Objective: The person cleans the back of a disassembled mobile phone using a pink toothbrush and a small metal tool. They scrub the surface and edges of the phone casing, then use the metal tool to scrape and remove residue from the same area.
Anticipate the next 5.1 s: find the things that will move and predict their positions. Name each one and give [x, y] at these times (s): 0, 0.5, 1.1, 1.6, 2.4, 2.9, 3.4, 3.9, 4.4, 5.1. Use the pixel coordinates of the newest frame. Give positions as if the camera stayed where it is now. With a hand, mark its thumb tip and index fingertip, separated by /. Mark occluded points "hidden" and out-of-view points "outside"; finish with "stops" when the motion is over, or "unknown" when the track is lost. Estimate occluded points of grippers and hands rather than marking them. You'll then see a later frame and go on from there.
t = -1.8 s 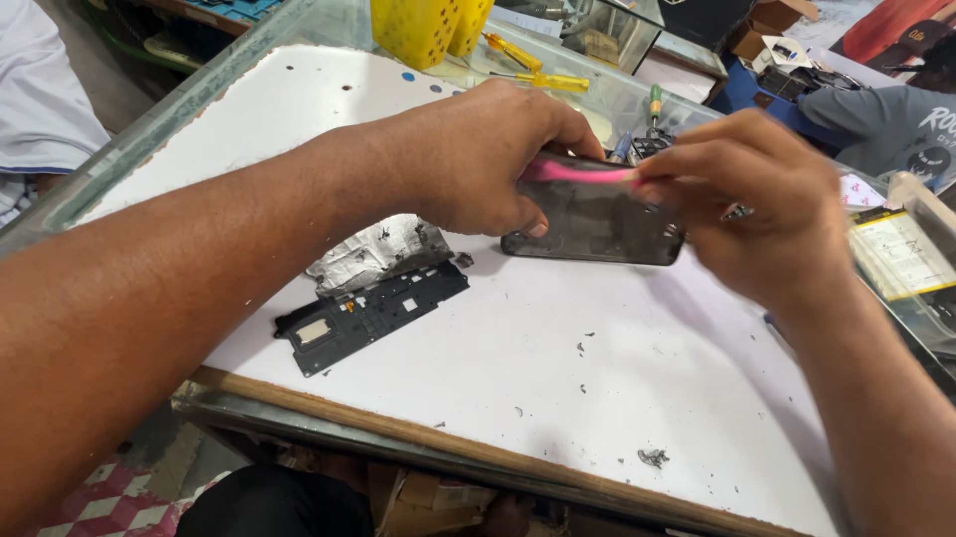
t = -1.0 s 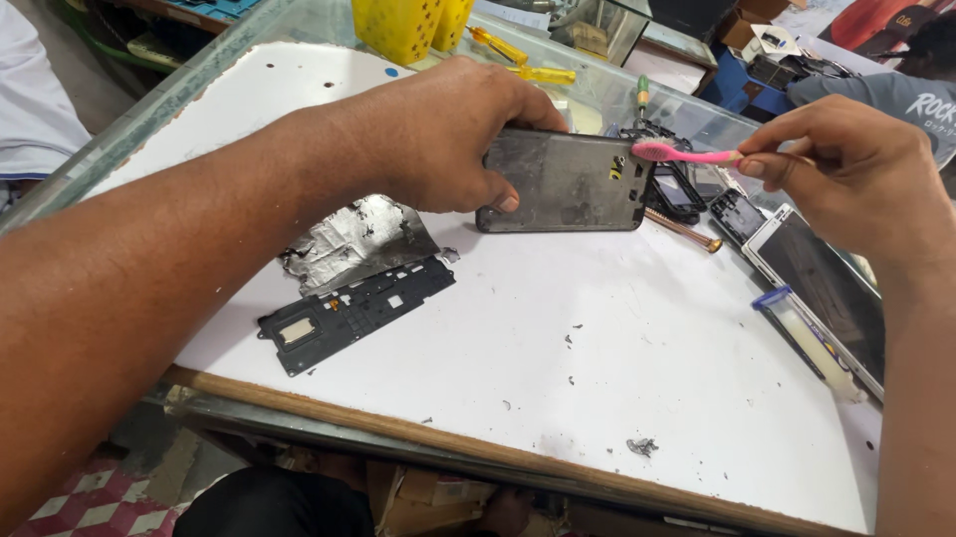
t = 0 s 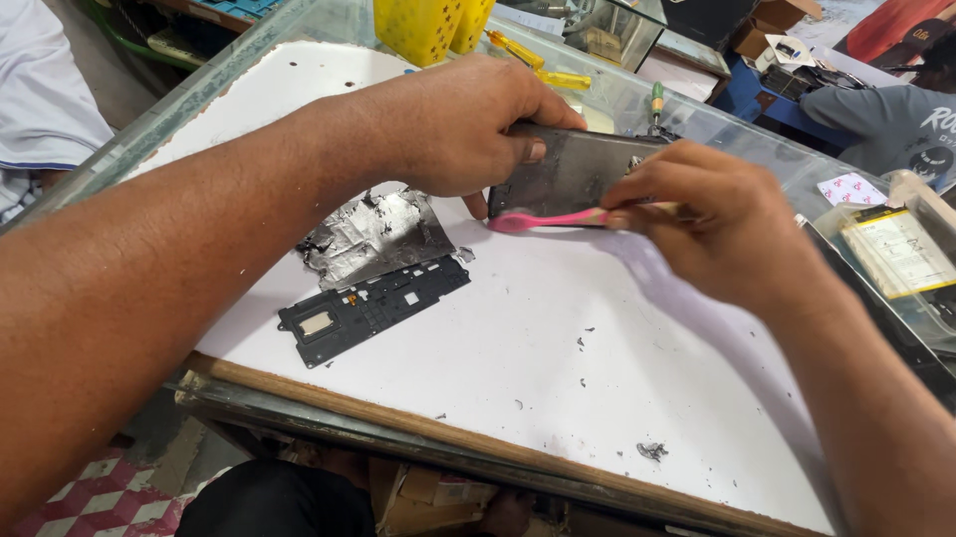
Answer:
dark grey phone casing: [577, 179] [586, 181] [561, 178] [549, 185] [566, 192] [574, 192] [582, 208] [569, 193] [574, 196] [568, 224]
pink toothbrush: [600, 216] [641, 164] [725, 155] [739, 198] [677, 176] [756, 210] stops
copper-colored metal screwdriver tool: [675, 227] [675, 227] [675, 227] [675, 227] [675, 227] [737, 166] [660, 240] [701, 202] [694, 214] [632, 238]
left hand: [539, 150]/[579, 127] [503, 235]/[582, 125] [482, 222]/[546, 117] [472, 213]/[512, 131] [498, 213]/[521, 156] [502, 221]/[542, 149] [528, 234]/[568, 170] [520, 217]/[561, 148] [518, 219]/[558, 159] [526, 234]/[580, 179]
right hand: [622, 219]/[611, 198] [661, 166]/[660, 153] [734, 163]/[746, 148] [747, 200]/[752, 186] [682, 210]/[685, 196] [728, 173]/[746, 122] [635, 210]/[636, 194] [657, 178]/[663, 158] [656, 184]/[659, 166] [606, 218]/[605, 202]

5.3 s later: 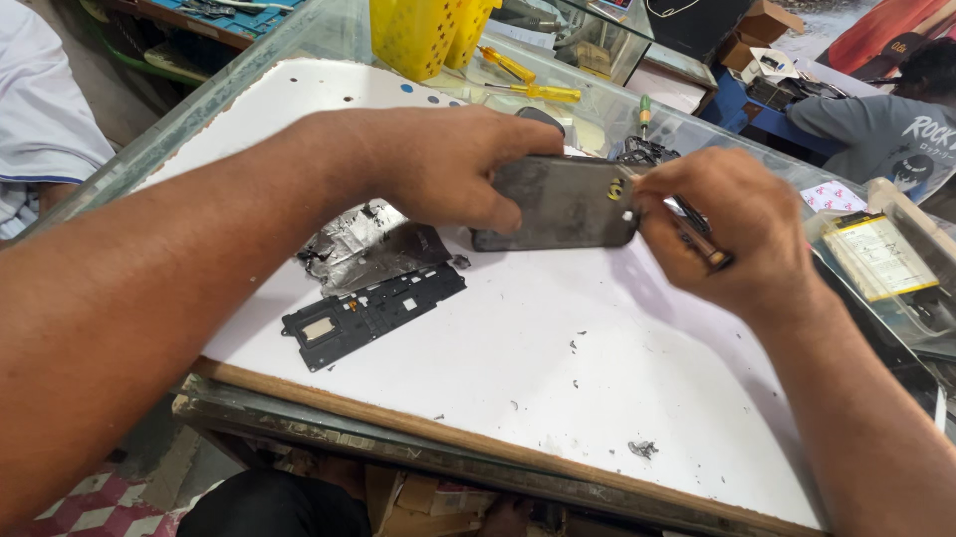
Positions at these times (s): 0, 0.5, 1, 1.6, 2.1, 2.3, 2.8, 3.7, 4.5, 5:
dark grey phone casing: [557, 203] [564, 230] [554, 184] [563, 180] [591, 189] [574, 196] [579, 192] [581, 187] [580, 188] [583, 202]
copper-colored metal screwdriver tool: [687, 233] [627, 240] [695, 213] [645, 241] [603, 269] [657, 242] [626, 255] [604, 259] [671, 228] [701, 211]
left hand: [507, 226]/[559, 159] [528, 250]/[581, 193] [494, 206]/[540, 148] [512, 194]/[541, 151] [542, 207]/[563, 167] [527, 206]/[556, 164] [534, 205]/[559, 166] [529, 205]/[559, 161] [532, 200]/[558, 163] [531, 209]/[562, 163]
right hand: [652, 202]/[651, 190] [594, 220]/[590, 203] [657, 207]/[653, 184] [606, 238]/[595, 225] [565, 276]/[555, 266] [615, 251]/[605, 240] [584, 256]/[581, 249] [567, 261]/[561, 251] [639, 221]/[632, 206] [672, 195]/[652, 184]

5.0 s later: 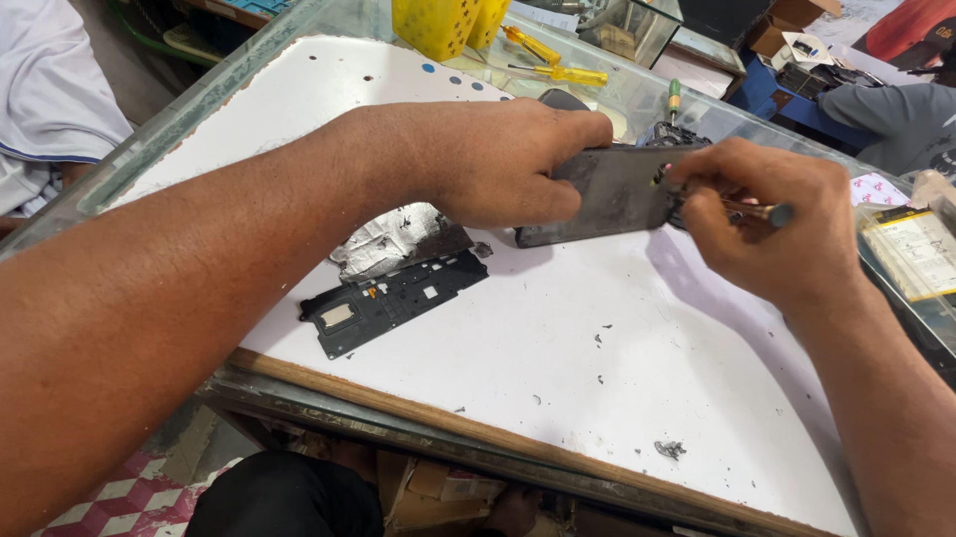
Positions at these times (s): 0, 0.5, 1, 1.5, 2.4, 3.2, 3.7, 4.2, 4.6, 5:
dark grey phone casing: [608, 194] [601, 206] [603, 195] [601, 197] [589, 227] [581, 221] [578, 187] [611, 180] [598, 215] [586, 229]
copper-colored metal screwdriver tool: [732, 204] [686, 224] [749, 197] [711, 208] [653, 237] [646, 235] [628, 251] [644, 246] [663, 220] [651, 218]
left hand: [554, 201]/[587, 153] [559, 212]/[595, 158] [551, 203]/[582, 156] [553, 204]/[578, 158] [551, 252]/[593, 180] [550, 249]/[597, 177] [555, 247]/[548, 191] [547, 238]/[561, 196] [539, 247]/[572, 187] [537, 255]/[567, 195]
right hand: [701, 188]/[680, 176] [637, 197]/[632, 180] [700, 163]/[689, 156] [666, 180]/[655, 168] [604, 216]/[596, 194] [600, 220]/[593, 195] [577, 239]/[566, 217] [604, 222]/[593, 209] [604, 208]/[612, 192] [594, 210]/[599, 191]

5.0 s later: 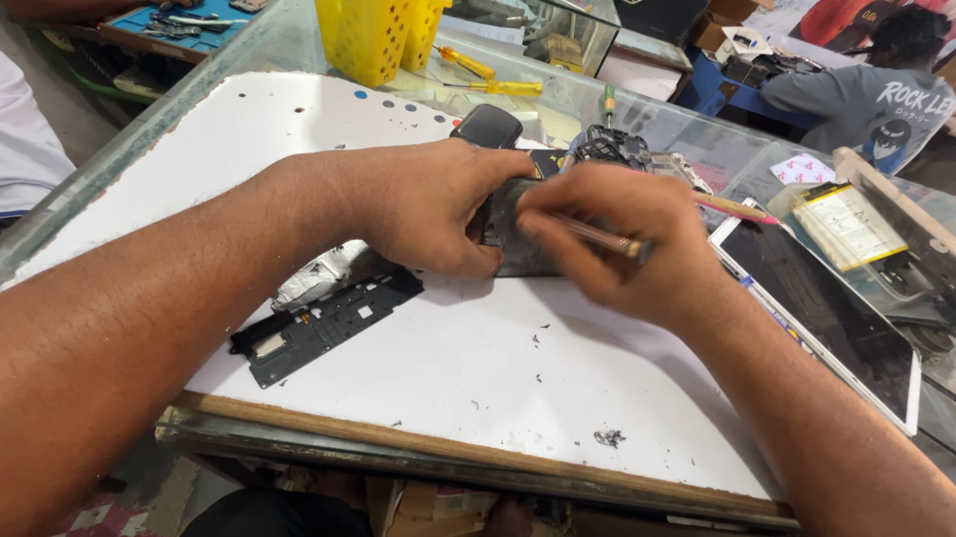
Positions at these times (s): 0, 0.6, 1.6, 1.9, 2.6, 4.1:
dark grey phone casing: [530, 243] [534, 216] [541, 226] [552, 220] [538, 224] [531, 240]
copper-colored metal screwdriver tool: [584, 230] [601, 245] [615, 215] [656, 194] [621, 236] [611, 213]
left hand: [486, 272]/[511, 212] [469, 268]/[486, 209] [476, 264]/[515, 177] [481, 263]/[517, 175] [480, 270]/[515, 181] [472, 277]/[512, 166]
right hand: [532, 226]/[534, 209] [550, 266]/[542, 252] [587, 224]/[568, 209] [601, 186]/[579, 172] [584, 233]/[559, 225] [549, 232]/[528, 221]

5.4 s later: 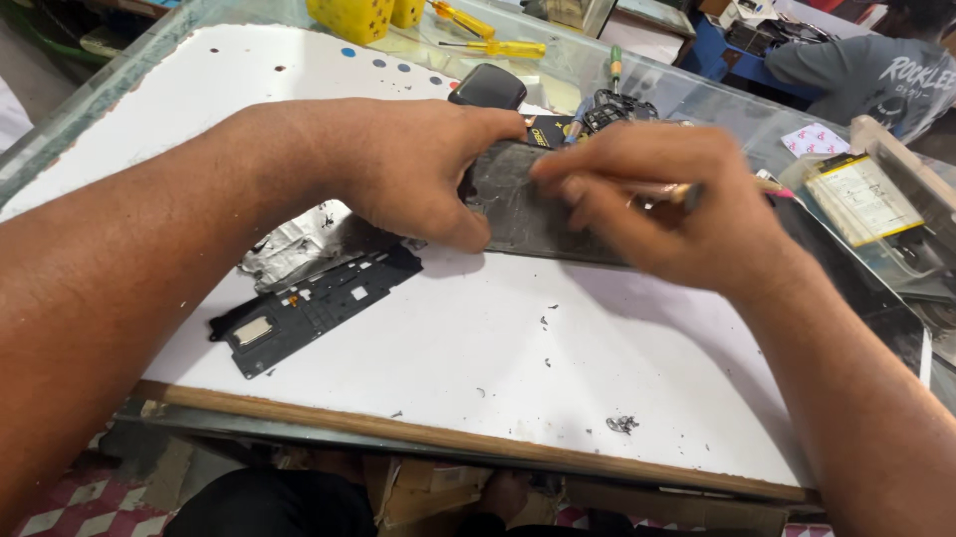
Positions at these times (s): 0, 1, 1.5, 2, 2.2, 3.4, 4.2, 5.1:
dark grey phone casing: [541, 209] [553, 173] [522, 184] [520, 188] [528, 159] [572, 234] [584, 230] [578, 223]
copper-colored metal screwdriver tool: [635, 189] [623, 176] [574, 207] [576, 201] [563, 220] [600, 151] [621, 146] [635, 186]
left hand: [465, 244]/[510, 145] [472, 190]/[504, 162] [483, 211]/[510, 173] [491, 214]/[523, 164] [490, 213]/[517, 166] [493, 250]/[526, 215] [502, 257]/[533, 195] [499, 251]/[515, 216]
right hand: [584, 188]/[552, 171] [585, 170]/[561, 135] [542, 187]/[536, 160] [538, 186]/[529, 157] [531, 204]/[524, 178] [559, 165]/[629, 103] [584, 160]/[642, 119] [584, 195]/[595, 168]

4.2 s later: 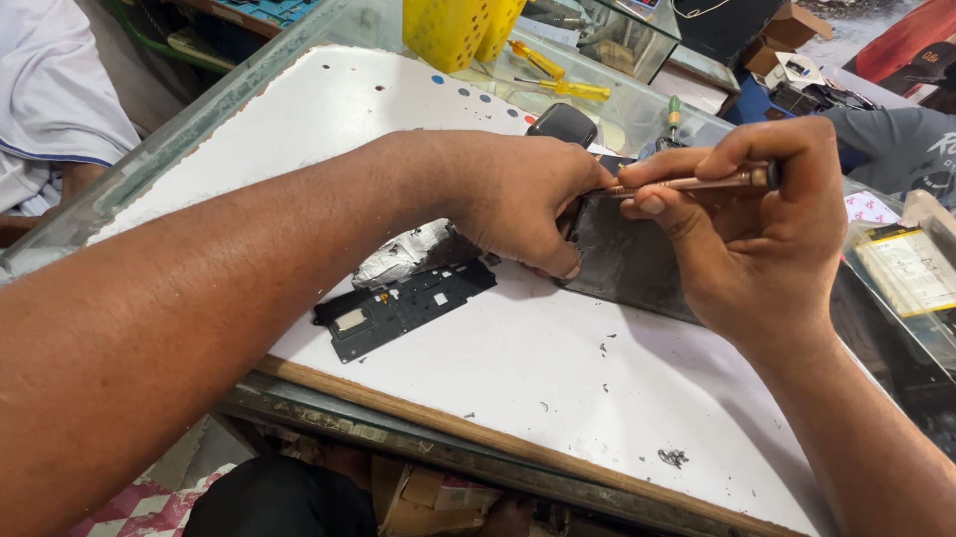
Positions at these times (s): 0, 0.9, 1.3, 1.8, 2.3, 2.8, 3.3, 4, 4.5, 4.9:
dark grey phone casing: [639, 258] [636, 251] [609, 244] [601, 240] [604, 205] [622, 204] [619, 218] [611, 222] [624, 225] [610, 239]
copper-colored metal screwdriver tool: [693, 183] [698, 222] [667, 232] [674, 229] [660, 253] [621, 263] [677, 253] [671, 256] [744, 248] [692, 216]
left hand: [561, 275]/[590, 220] [558, 269]/[573, 238] [552, 262]/[572, 228] [555, 259]/[581, 219] [561, 235]/[584, 221] [558, 223]/[579, 213] [559, 228]/[577, 215] [551, 219]/[550, 202] [556, 231]/[551, 200] [555, 247]/[560, 196]
right hand: [655, 194]/[717, 162] [646, 225]/[662, 201] [629, 221]/[626, 200] [632, 221]/[628, 198] [615, 261]/[599, 236] [599, 282]/[581, 257] [635, 272]/[614, 259] [639, 274]/[618, 261] [699, 270]/[687, 265] [658, 215]/[645, 187]

